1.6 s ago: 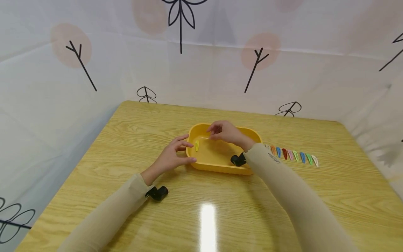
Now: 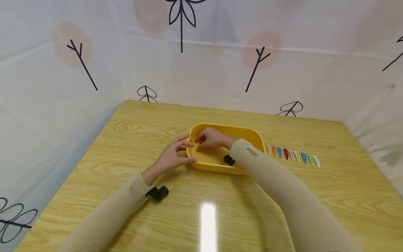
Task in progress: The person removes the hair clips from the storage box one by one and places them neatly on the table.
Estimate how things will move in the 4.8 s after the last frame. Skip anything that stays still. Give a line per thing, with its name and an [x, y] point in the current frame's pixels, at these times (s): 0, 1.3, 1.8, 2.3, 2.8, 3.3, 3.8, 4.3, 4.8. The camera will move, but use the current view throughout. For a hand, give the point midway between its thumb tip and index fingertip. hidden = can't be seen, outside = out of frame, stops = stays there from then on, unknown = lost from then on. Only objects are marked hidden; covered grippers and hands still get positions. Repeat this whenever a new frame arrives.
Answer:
yellow hair clip: [197, 146] [198, 149] [197, 152] hidden hidden hidden [204, 138] [210, 130] [225, 130]
right hand: [202, 146] [202, 149] [204, 149] [201, 153] [205, 149] [204, 147] [207, 140] [215, 132] [229, 132]

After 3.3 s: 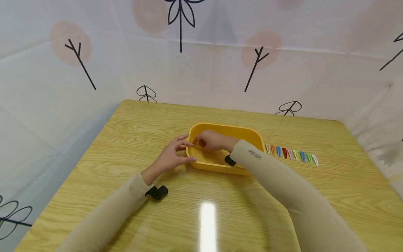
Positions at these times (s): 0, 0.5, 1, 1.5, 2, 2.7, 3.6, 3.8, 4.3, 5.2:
yellow hair clip: hidden [203, 138] [209, 130] [224, 130] [248, 136] [279, 146] [306, 150] [309, 150] [320, 153] [322, 160]
right hand: [204, 147] [206, 140] [214, 131] [229, 131] [251, 137] [284, 145] [311, 150] [314, 151] [325, 153] [329, 158]

